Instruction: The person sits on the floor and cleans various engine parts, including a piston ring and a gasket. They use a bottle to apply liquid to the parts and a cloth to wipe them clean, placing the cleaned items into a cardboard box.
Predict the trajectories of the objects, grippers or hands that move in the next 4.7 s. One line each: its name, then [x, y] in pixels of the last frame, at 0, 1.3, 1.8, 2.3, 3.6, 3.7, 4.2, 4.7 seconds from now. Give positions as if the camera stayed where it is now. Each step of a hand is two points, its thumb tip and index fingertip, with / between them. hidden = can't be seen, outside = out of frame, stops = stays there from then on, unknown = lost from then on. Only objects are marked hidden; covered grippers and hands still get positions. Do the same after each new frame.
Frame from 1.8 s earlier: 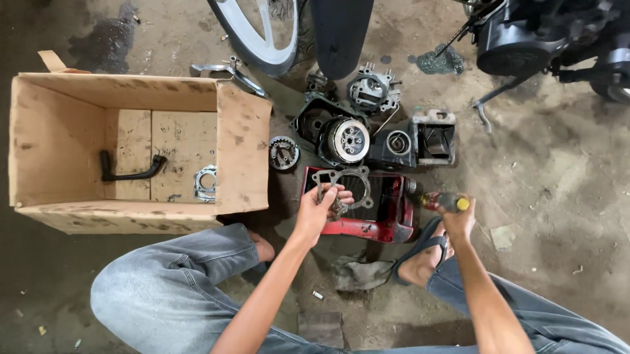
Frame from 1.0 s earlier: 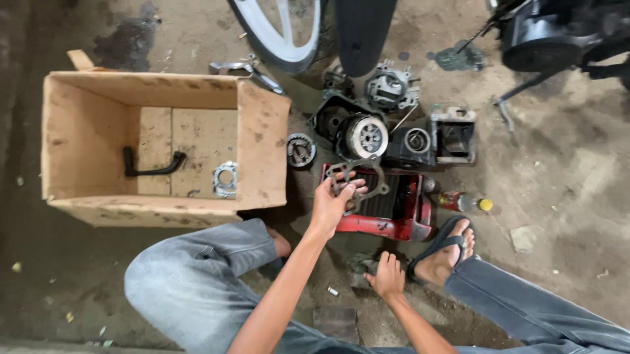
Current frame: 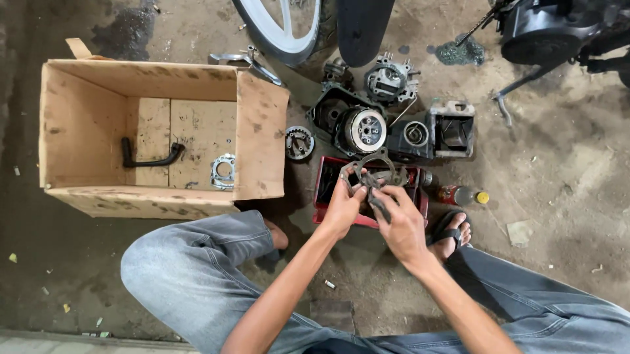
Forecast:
dirty gray cloth: [385, 197] [385, 195] [382, 190] [388, 193] [378, 198] [391, 196] [360, 195] [381, 186]
left hand: [370, 188]/[364, 166] [367, 195]/[359, 175] [368, 197]/[362, 176] [368, 197]/[363, 174] [372, 190]/[370, 181] [368, 188]/[366, 178] [369, 194]/[368, 178] [369, 197]/[375, 181]
right hand: [372, 206]/[373, 192] [381, 185]/[391, 187] [378, 188]/[392, 185] [384, 191]/[399, 180] [382, 191]/[400, 178] [400, 180]/[427, 170] [375, 202]/[384, 183] [395, 199]/[396, 186]

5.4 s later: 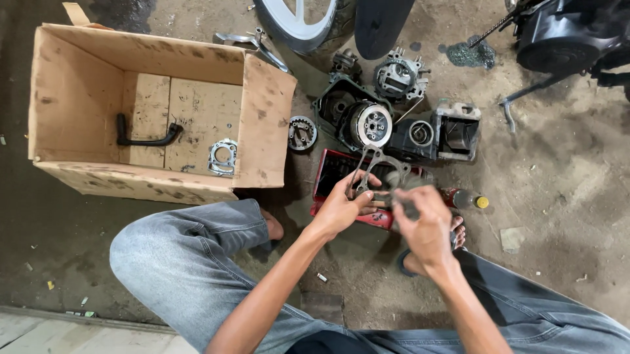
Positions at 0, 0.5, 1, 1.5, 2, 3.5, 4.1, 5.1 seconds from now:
dark gray engine gasket: [380, 175] [380, 177] [383, 178] [384, 181] [384, 185] [367, 173] stops
dirty gray cloth: [409, 196] [413, 195] [410, 206] [412, 219] [418, 218] [411, 217] [405, 220] [407, 222]
left hand: [372, 192]/[379, 179] [373, 194]/[381, 181] [372, 194]/[380, 183] [374, 198]/[384, 187] [375, 200]/[384, 191] [384, 197]/[381, 186] [384, 204]/[386, 186] [385, 205]/[389, 189]
right hand: [394, 202]/[395, 195] [400, 195]/[405, 191] [398, 202]/[403, 196] [398, 203]/[407, 196] [404, 196]/[416, 189] [395, 199]/[402, 193] stops

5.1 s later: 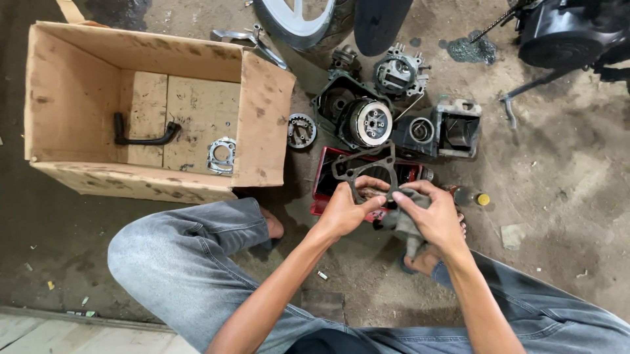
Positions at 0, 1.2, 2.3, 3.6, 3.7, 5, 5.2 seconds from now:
dark gray engine gasket: [368, 174] [374, 173] [375, 175] [382, 178] stops
left hand: [383, 202]/[387, 186] [381, 200]/[389, 183] [379, 201]/[388, 181] [382, 203]/[391, 185] [383, 201]/[392, 183] [382, 211]/[387, 200] [380, 212]/[384, 199]
right hand: [395, 200]/[397, 192] [394, 192]/[398, 179] [398, 198]/[395, 184] [390, 202]/[393, 194] [394, 198]/[401, 190] [402, 186]/[416, 166] [392, 199]/[406, 174]

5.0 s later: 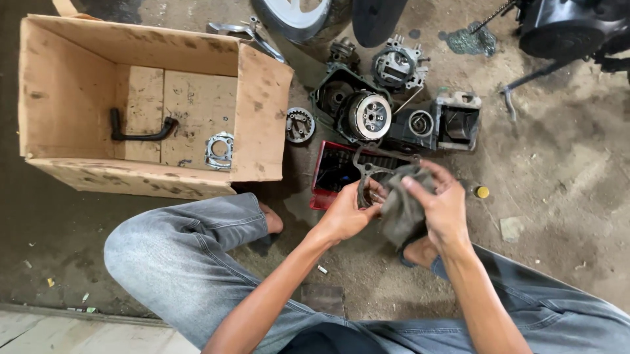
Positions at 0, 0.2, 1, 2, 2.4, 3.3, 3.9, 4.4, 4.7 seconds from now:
dark gray engine gasket: [384, 174] [383, 174] [384, 176] [383, 173] [381, 171] [373, 172] [368, 202] [368, 191] [373, 186]
dirty gray cloth: [404, 206] [401, 213] [401, 210] [403, 209] [395, 217] [401, 210] [408, 231] [402, 219] [390, 229]
left hand: [382, 207]/[387, 196] [379, 208]/[384, 195] [380, 209]/[384, 196] [381, 206]/[384, 192] [380, 199]/[382, 184] [352, 159]/[366, 153] [368, 177]/[370, 159] [358, 166]/[360, 163] [365, 168]/[371, 167]
right hand: [402, 181]/[417, 162] [392, 195]/[406, 170] [397, 193]/[415, 169] [399, 187]/[414, 163] [390, 200]/[405, 173] [395, 197]/[403, 169] [396, 218]/[397, 203] [395, 195]/[397, 190] [382, 204]/[385, 199]

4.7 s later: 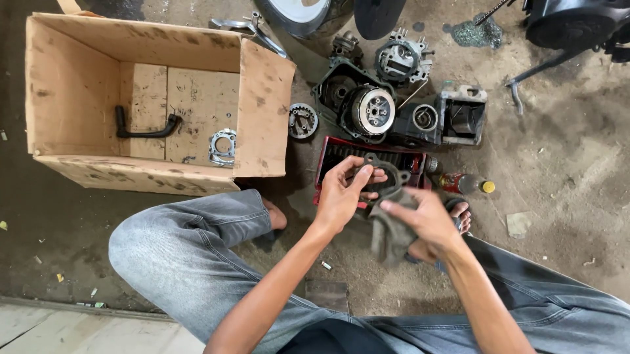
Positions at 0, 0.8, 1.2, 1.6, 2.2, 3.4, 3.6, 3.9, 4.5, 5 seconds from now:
dark gray engine gasket: [377, 185] [374, 193] [370, 189] [360, 171] [356, 168] [355, 168] [358, 168] [355, 164] stops
dirty gray cloth: [394, 228] [402, 213] [426, 193] [399, 191] [398, 184] [400, 176] [396, 178] [393, 182] [396, 184] [412, 178]
left hand: [368, 167]/[374, 166] [371, 177]/[379, 176] [362, 163]/[368, 163] [342, 157]/[355, 158] [346, 161]/[358, 163] [336, 159]/[349, 162] [341, 159]/[352, 163] [335, 152]/[348, 155] [324, 155]/[339, 155] [329, 157]/[344, 155]
right hand: [386, 203]/[389, 199] [397, 187]/[401, 183] [424, 167]/[432, 167] [397, 199]/[389, 177] [384, 213]/[366, 184] [385, 205]/[365, 177] [382, 208]/[359, 182] [382, 208]/[359, 186] [387, 214]/[368, 190] [395, 207]/[386, 175]

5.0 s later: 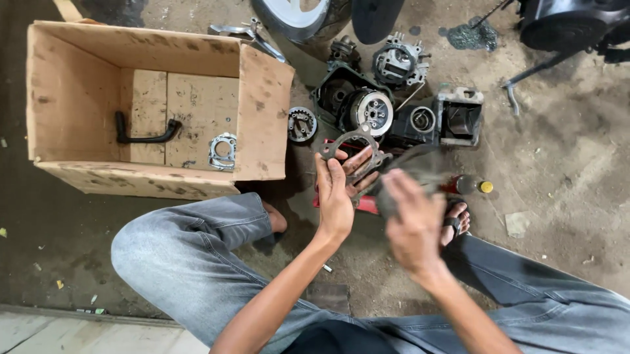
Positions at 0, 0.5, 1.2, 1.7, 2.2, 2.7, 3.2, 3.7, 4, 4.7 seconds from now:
dark gray engine gasket: [351, 164] [352, 164] [350, 164] [351, 165] [356, 168] [350, 164] [371, 178] [366, 170] [359, 174] [364, 178]
dirty gray cloth: [411, 179] [393, 188] [408, 180] [403, 183] [416, 184] [380, 191] [390, 210] [393, 214] [425, 183] [401, 184]
left hand: [328, 159]/[343, 157] [326, 158]/[342, 157] [325, 156]/[341, 158] [324, 156]/[340, 158] [329, 157]/[343, 159] [338, 155]/[353, 158] [357, 163]/[352, 161] [358, 159]/[379, 140] [345, 156]/[370, 144] [348, 159]/[380, 153]
right hand: [394, 208]/[384, 177] [388, 216]/[362, 193] [402, 206]/[382, 175] [405, 206]/[381, 176] [435, 200]/[425, 161] [381, 225]/[354, 204] [402, 192]/[399, 186] [396, 187]/[397, 184] [437, 176]/[438, 167] [390, 202]/[379, 182]

